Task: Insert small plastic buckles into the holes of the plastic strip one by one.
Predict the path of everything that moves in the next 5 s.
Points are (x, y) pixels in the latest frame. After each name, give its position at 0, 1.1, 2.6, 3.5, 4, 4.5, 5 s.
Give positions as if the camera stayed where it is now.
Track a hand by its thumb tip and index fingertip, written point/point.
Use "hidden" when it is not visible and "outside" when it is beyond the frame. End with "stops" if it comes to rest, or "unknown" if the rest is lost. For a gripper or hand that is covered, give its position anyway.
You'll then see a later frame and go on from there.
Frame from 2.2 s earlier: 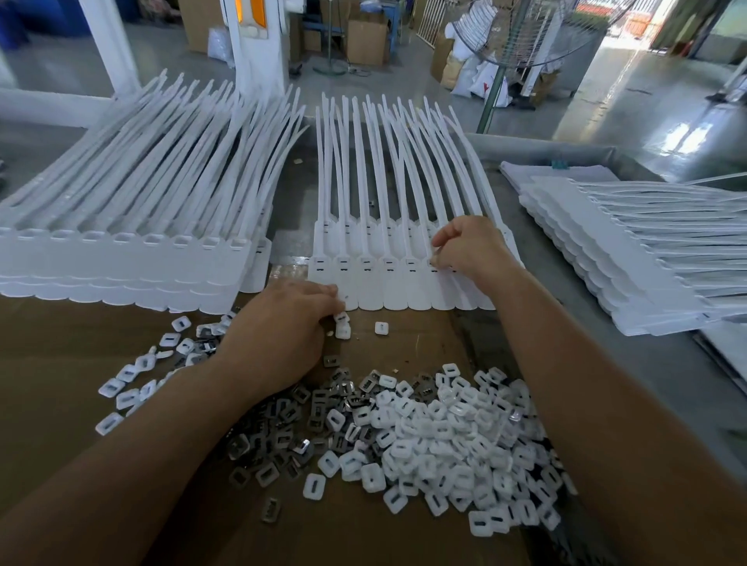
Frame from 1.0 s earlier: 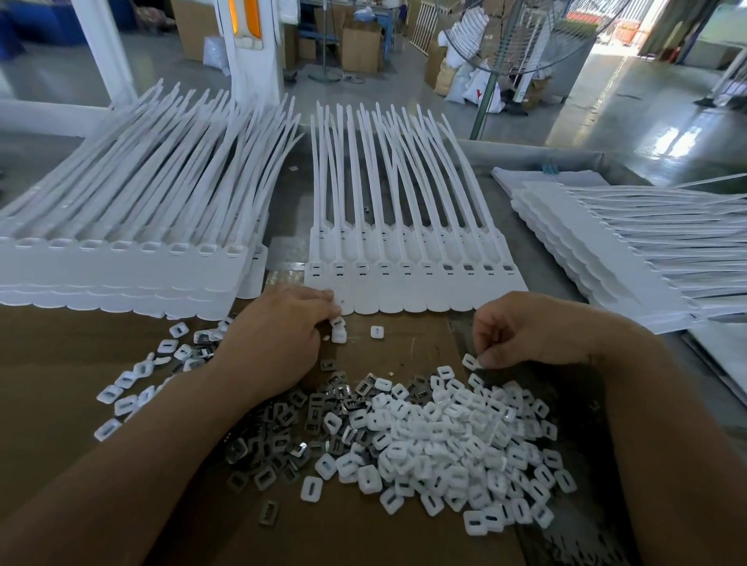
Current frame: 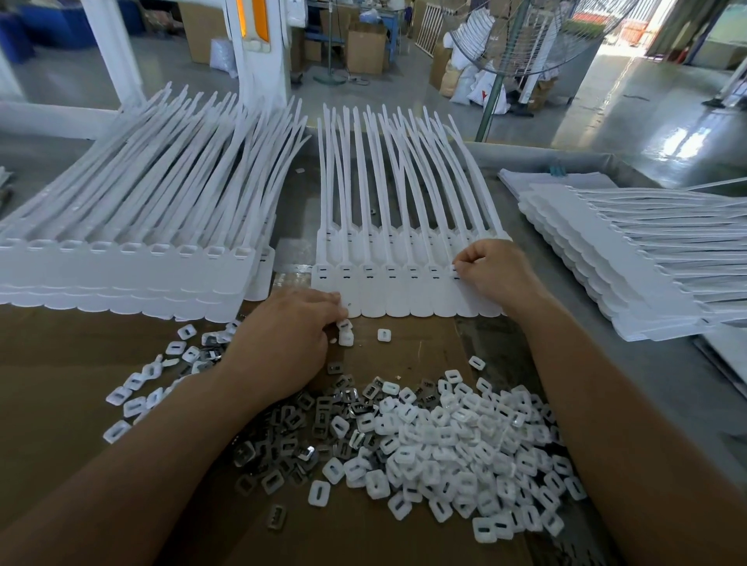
small white plastic buckle: (476, 363) (476, 363) (473, 355) (492, 271) (476, 268) stops
right hand: (457, 260)/(454, 267) (457, 269)/(453, 259) (466, 357)/(464, 350) (490, 267)/(487, 267) (480, 261)/(469, 268) (472, 268)/(467, 261) (475, 267)/(466, 260)

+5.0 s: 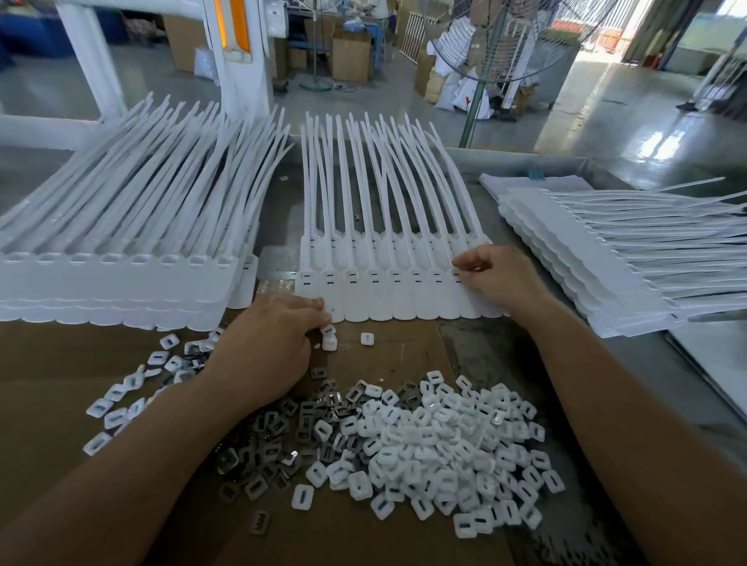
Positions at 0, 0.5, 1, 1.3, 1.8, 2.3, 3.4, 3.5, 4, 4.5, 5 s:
small white plastic buckle: (463, 383) (463, 383) (466, 372) (479, 299) (477, 273) (476, 274) (475, 275) (477, 276) (477, 277) (477, 277) hidden
small white plastic buckle: hidden hidden (433, 378) (433, 378) (433, 378) (433, 378) (433, 378) (433, 378) (433, 378) (431, 380) (447, 325)
right hand: (456, 270)/(447, 262) (458, 377)/(451, 370) (456, 377)/(461, 368) (473, 297)/(475, 296) (478, 265)/(472, 271) (475, 266)/(471, 271) (475, 269)/(473, 265) (475, 270)/(472, 267) (422, 372)/(424, 366) (421, 381)/(425, 372) (439, 323)/(447, 330)

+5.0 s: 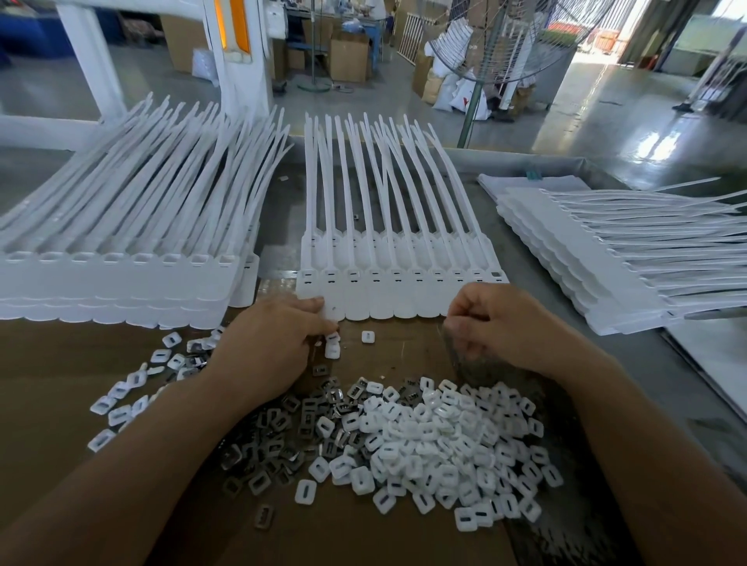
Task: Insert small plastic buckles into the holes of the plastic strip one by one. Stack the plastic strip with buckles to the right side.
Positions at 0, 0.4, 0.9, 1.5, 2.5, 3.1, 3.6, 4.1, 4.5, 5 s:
white plastic seal strip: (402, 292) (402, 292) (402, 292) (402, 292) (406, 296) (411, 253) (401, 252) stops
small white plastic buckle: (448, 323) (492, 278) (497, 273) (494, 273) hidden hidden hidden hidden hidden hidden
left hand: (309, 318)/(346, 302) (301, 318)/(322, 323) (301, 322)/(331, 311) (303, 320)/(333, 307) (311, 301)/(301, 266) (300, 277)/(304, 237) (308, 267)/(310, 240) (291, 273)/(301, 247) (264, 302)/(284, 293) (250, 280)/(268, 278)
right hand: (439, 321)/(448, 328) (486, 284)/(484, 276) (503, 266)/(491, 264) (495, 272)/(487, 261) (495, 317)/(500, 296) (500, 270)/(517, 247) (496, 263)/(499, 247) (493, 266)/(492, 259) (494, 273)/(492, 267) (492, 275)/(489, 269)

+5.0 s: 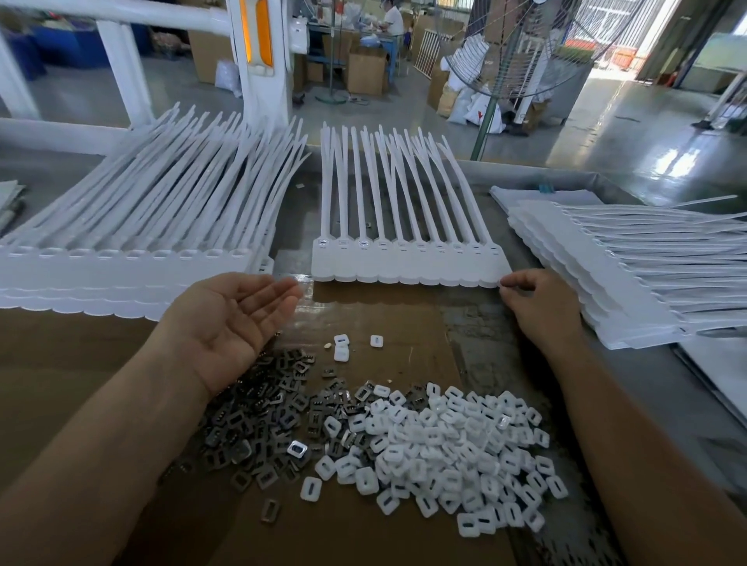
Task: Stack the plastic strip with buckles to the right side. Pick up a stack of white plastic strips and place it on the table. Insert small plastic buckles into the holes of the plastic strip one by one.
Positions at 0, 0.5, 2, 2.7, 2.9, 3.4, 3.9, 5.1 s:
white plastic seal strip: (121, 271) (130, 252) (393, 264) (416, 297) (416, 302) (427, 307) (436, 320) (434, 317)
left hand: (266, 279)/(283, 278) (219, 245)/(224, 235) (278, 272)/(265, 219) (325, 300)/(326, 282) (325, 300)/(331, 289) (333, 315)/(337, 304) (335, 332)/(357, 319) (336, 337)/(366, 323)
right hand: (503, 284)/(500, 278) (503, 282)/(501, 278) (501, 287)/(490, 274) (515, 315)/(526, 320) (518, 323)/(528, 315) (401, 331)/(386, 297) (412, 337)/(402, 331) (374, 291)/(372, 296)

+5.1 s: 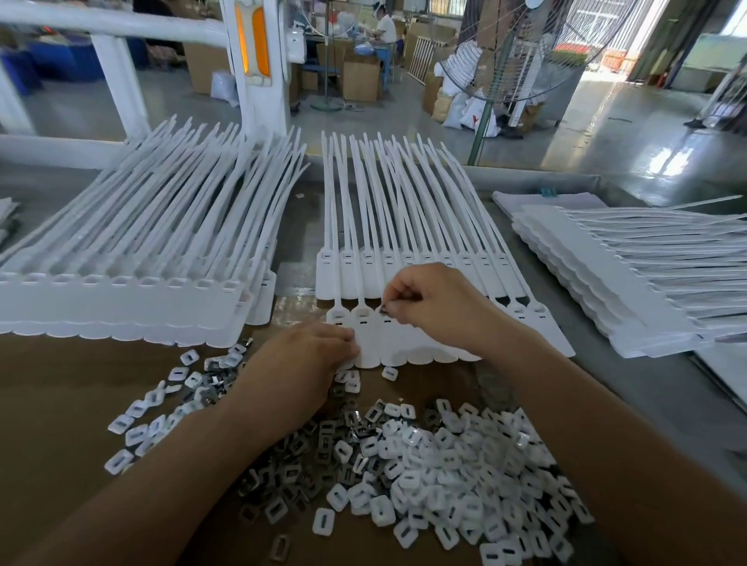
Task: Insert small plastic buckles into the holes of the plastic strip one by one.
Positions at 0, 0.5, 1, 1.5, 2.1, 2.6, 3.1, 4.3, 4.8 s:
small metal buckle: (382, 309) (338, 313) stops
small metal buckle: hidden hidden hidden hidden (361, 412) (369, 357) (393, 281) (361, 312) (363, 310)
left hand: (343, 352)/(373, 336) (320, 382)/(348, 377) (331, 362)/(360, 358) (341, 350)/(367, 340) (347, 346)/(369, 335) (345, 347)/(372, 334) (351, 344)/(372, 334) (340, 352)/(365, 343) (344, 349)/(365, 344)
right hand: (380, 303)/(379, 309) (342, 303)/(332, 311) (340, 306)/(333, 299) (358, 320)/(362, 321) (360, 408)/(352, 403) (368, 356)/(364, 359) (370, 281)/(371, 289) (358, 305)/(351, 301) (359, 303)/(355, 299)

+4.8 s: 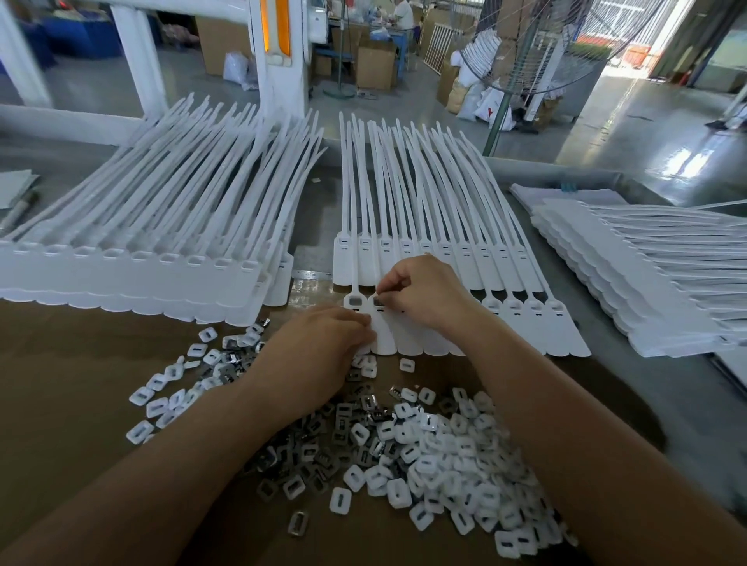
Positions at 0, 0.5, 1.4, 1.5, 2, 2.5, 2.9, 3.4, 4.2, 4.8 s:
small metal buckle: hidden hidden hidden (440, 378) (441, 338) (407, 290) (400, 301) stops
small metal buckle: hidden hidden hidden hidden hidden hidden hidden hidden (442, 337) (447, 309)
left hand: (359, 337)/(380, 333) (362, 331)/(384, 320) (364, 328)/(387, 319) (366, 326)/(388, 317) (363, 326)/(387, 317) (367, 334)/(386, 325) (362, 337)/(383, 326) (361, 338)/(381, 330) (367, 330)/(387, 320) (370, 327)/(390, 318)
right hand: (375, 292)/(370, 288) (431, 394)/(430, 385) (431, 376)/(439, 375) (432, 380)/(440, 378) (438, 348)/(433, 337) (405, 286)/(397, 284) (399, 295)/(387, 293) (409, 298)/(404, 296) (435, 334)/(439, 340) (442, 315)/(444, 307)

